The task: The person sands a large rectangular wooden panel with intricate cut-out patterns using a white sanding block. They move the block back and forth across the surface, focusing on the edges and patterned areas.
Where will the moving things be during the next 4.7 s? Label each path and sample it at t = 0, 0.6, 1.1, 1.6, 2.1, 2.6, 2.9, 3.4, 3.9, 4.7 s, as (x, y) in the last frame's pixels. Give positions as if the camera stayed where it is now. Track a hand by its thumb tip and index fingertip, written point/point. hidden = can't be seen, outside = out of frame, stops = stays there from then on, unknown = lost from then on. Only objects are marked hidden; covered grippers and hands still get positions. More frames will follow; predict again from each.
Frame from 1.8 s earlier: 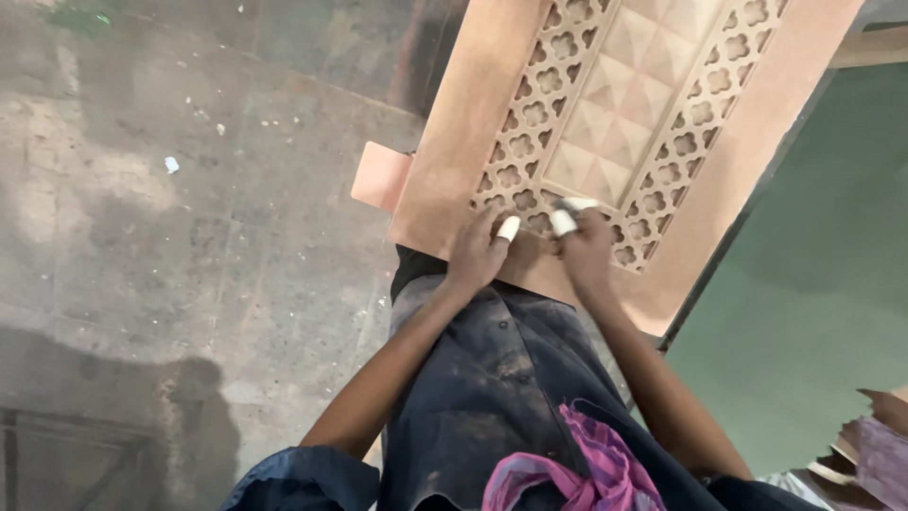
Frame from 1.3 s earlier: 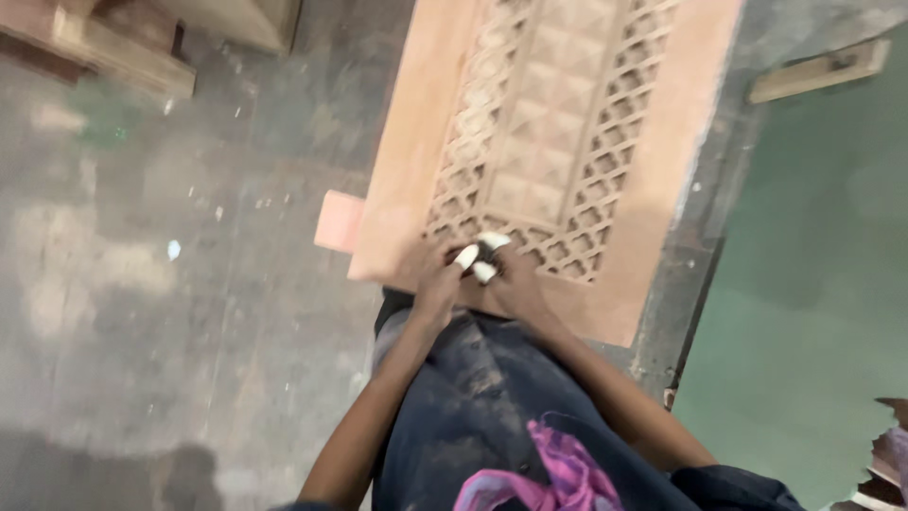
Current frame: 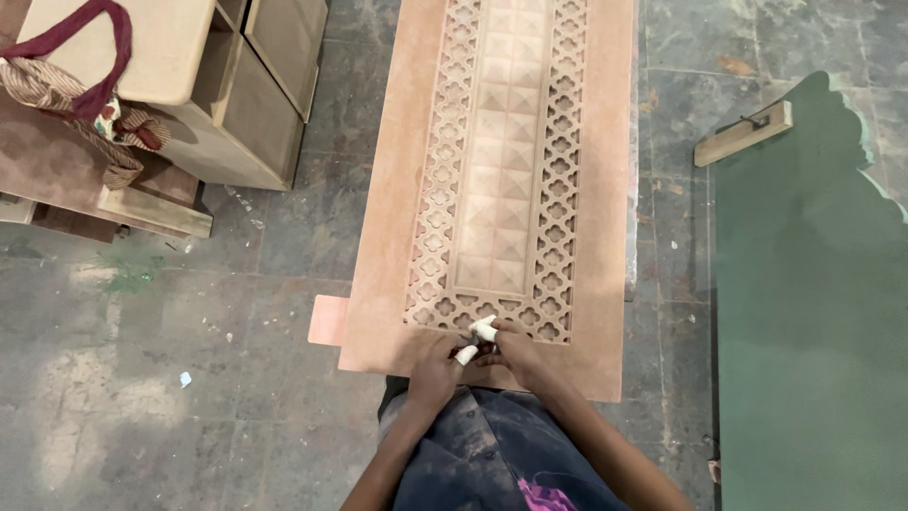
small dark grey piece of sandpaper: (478, 341) (442, 293) hidden hidden hidden hidden hidden hidden hidden (399, 270)
left hand: (468, 348)/(463, 341) (431, 307)/(435, 298) (397, 251)/(401, 233) (375, 319)/(387, 292) (376, 306)/(394, 298) (388, 294)/(398, 280) (393, 285)/(401, 272) (390, 282)/(396, 270) (374, 272)/(391, 265) (381, 284)/(399, 278)
right hand: (484, 331)/(473, 329) (450, 294)/(446, 289) (456, 249)/(458, 241) (429, 305)/(441, 295) (438, 301)/(450, 299) (434, 296)/(447, 293) (439, 297)/(450, 296) (430, 293)/(442, 291) (432, 293)/(446, 285) (439, 296)/(454, 283)

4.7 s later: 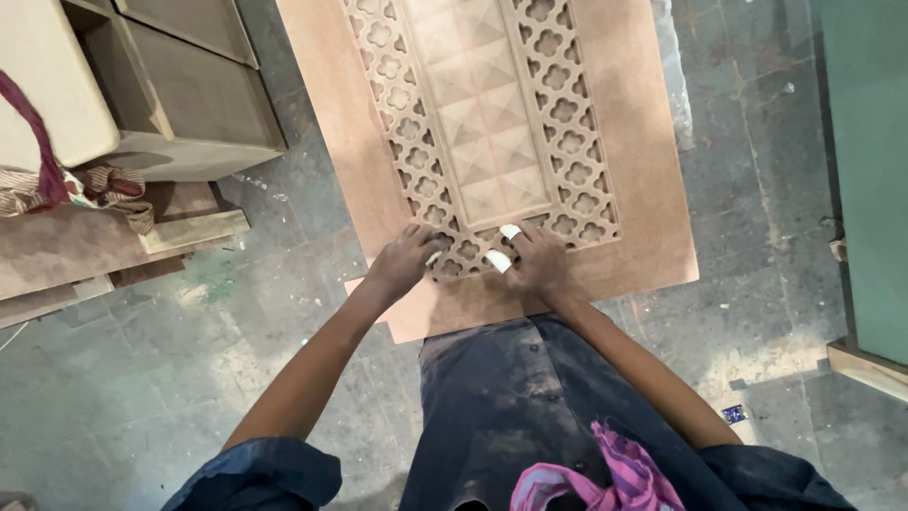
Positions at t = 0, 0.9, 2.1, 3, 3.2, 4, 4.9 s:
small dark grey piece of sandpaper: (440, 238) hidden hidden hidden (446, 217) (439, 223) hidden
left hand: (429, 261)/(444, 246) (417, 259)/(426, 247) (423, 228)/(435, 228) (431, 235)/(442, 233) (437, 230)/(446, 218) (428, 229)/(441, 209) (438, 215)/(450, 208)
right hand: (494, 255)/(504, 232) (491, 255)/(501, 233) (470, 250)/(492, 242) stops

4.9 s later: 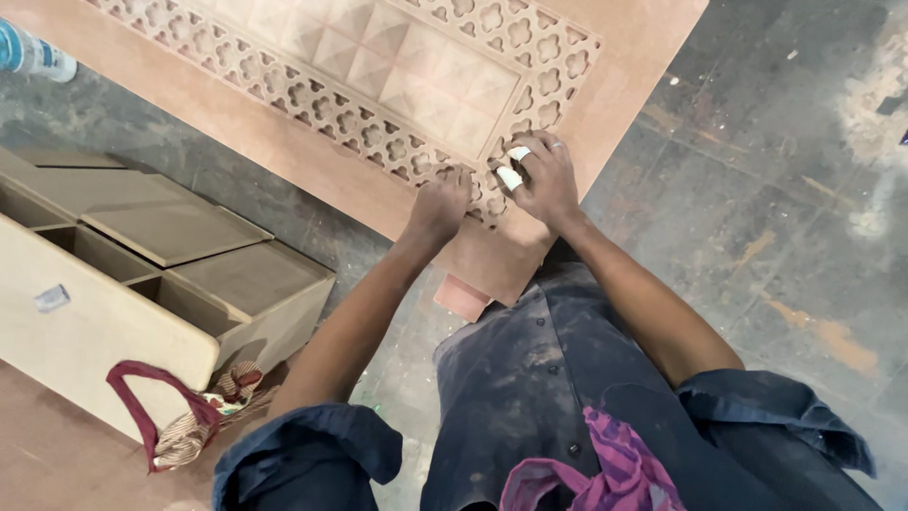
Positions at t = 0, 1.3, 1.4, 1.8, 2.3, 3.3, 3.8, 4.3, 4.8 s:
small dark grey piece of sandpaper: hidden hidden hidden hidden hidden (429, 240) (470, 216) (484, 232) (485, 248)
left hand: (458, 195)/(461, 182) (476, 194)/(473, 180) (484, 196)/(483, 189) (474, 198)/(475, 187) (481, 201)/(478, 185) (436, 236)/(424, 224) (480, 221)/(477, 205) (483, 233)/(493, 219) (486, 232)/(490, 223)
right hand: (500, 175)/(510, 156) (510, 179)/(518, 158) (512, 180)/(520, 160) (511, 178)/(520, 158) (505, 183)/(515, 156) (497, 167)/(484, 158) (487, 209)/(475, 201) (498, 239)/(475, 228) (496, 257)/(478, 247)

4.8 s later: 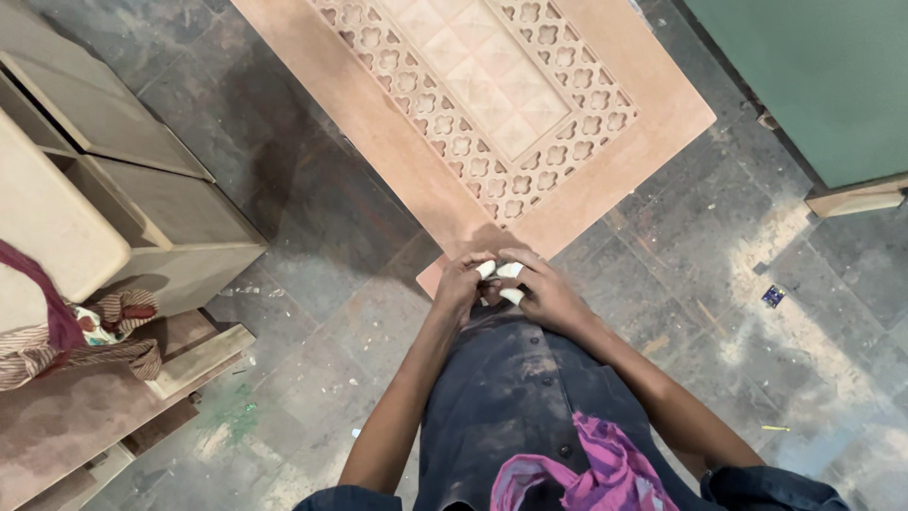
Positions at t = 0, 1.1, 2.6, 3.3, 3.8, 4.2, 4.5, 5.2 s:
small dark grey piece of sandpaper: (492, 278) (511, 234) (549, 237) (523, 193) (515, 188) (510, 185) (505, 182) (509, 199)
left hand: (488, 265)/(495, 258) (505, 246)/(511, 239) (532, 243)/(540, 237) (472, 149)/(465, 137) (477, 146)/(467, 121) stops
right hand: (513, 291)/(501, 276) (527, 243)/(520, 237) (550, 243)/(538, 245) (516, 191)/(517, 198) (510, 199)/(504, 197) (508, 196)/(506, 188) (497, 189)/(498, 190) (514, 209)/(510, 200)

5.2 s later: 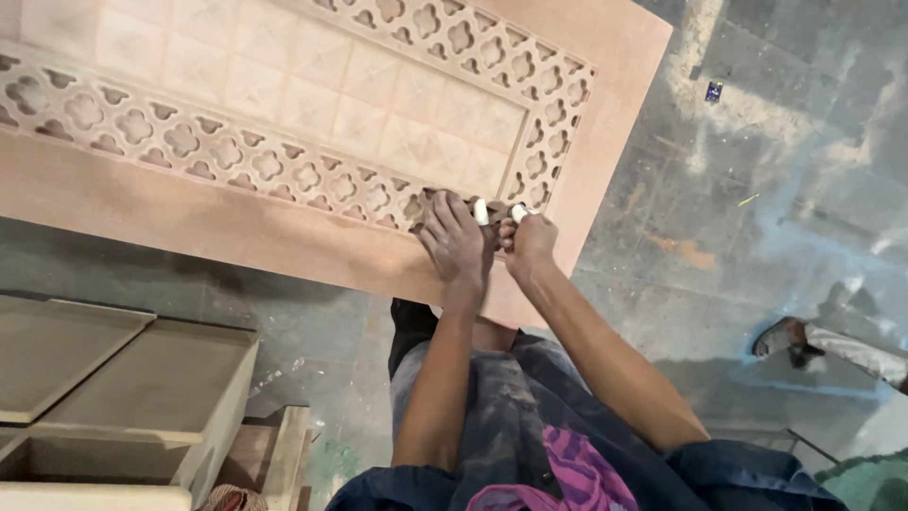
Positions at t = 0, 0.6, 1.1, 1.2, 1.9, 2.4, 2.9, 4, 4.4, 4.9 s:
small dark grey piece of sandpaper: (516, 212) (520, 228) (535, 232) (528, 235) (536, 231) (534, 236) (534, 234) (537, 226) (556, 267) (504, 277)
left hand: (474, 206)/(449, 195) (484, 216)/(460, 204) (485, 190)/(465, 160) (489, 186)/(470, 154) (492, 192)/(473, 161) (496, 192)/(476, 160) (494, 193)/(475, 160) (492, 202)/(475, 163) (491, 195)/(475, 160) (486, 278)/(499, 267)
right hand: (528, 219)/(519, 213) (525, 225)/(523, 220) (538, 241)/(533, 231) (535, 244)/(532, 237) (536, 238)/(540, 228) (540, 253)/(536, 242) (536, 245)/(539, 239) (551, 246)/(545, 235) (555, 274)/(558, 264) (509, 287)/(509, 275)

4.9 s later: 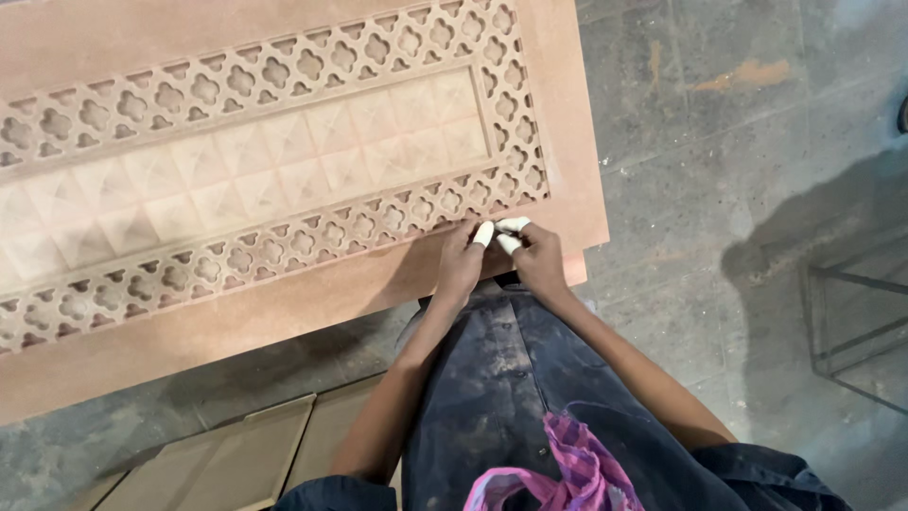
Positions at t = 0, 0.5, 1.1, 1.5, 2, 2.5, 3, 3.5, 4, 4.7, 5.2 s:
small dark grey piece of sandpaper: (498, 229) (499, 234) (497, 217) (500, 225) (498, 224) (497, 220) (476, 171) (468, 173) hidden hidden hidden
left hand: (482, 238)/(490, 221) (486, 248)/(497, 229) (473, 233)/(486, 221) (474, 246)/(490, 216) (474, 234)/(489, 219) (484, 223)/(496, 216) (393, 183)/(373, 167) (409, 180)/(374, 161) (419, 193)/(382, 161) (392, 174)/(364, 164) (396, 172)/(370, 162)
right hand: (504, 236)/(500, 224) (503, 249)/(499, 243) (514, 232)/(505, 216) (521, 226)/(511, 207) (509, 242)/(511, 223) (499, 233)/(495, 220) (482, 185)/(479, 179) (485, 195)/(475, 184) (489, 201)/(480, 188) (432, 203)/(433, 182) (429, 220)/(440, 190)

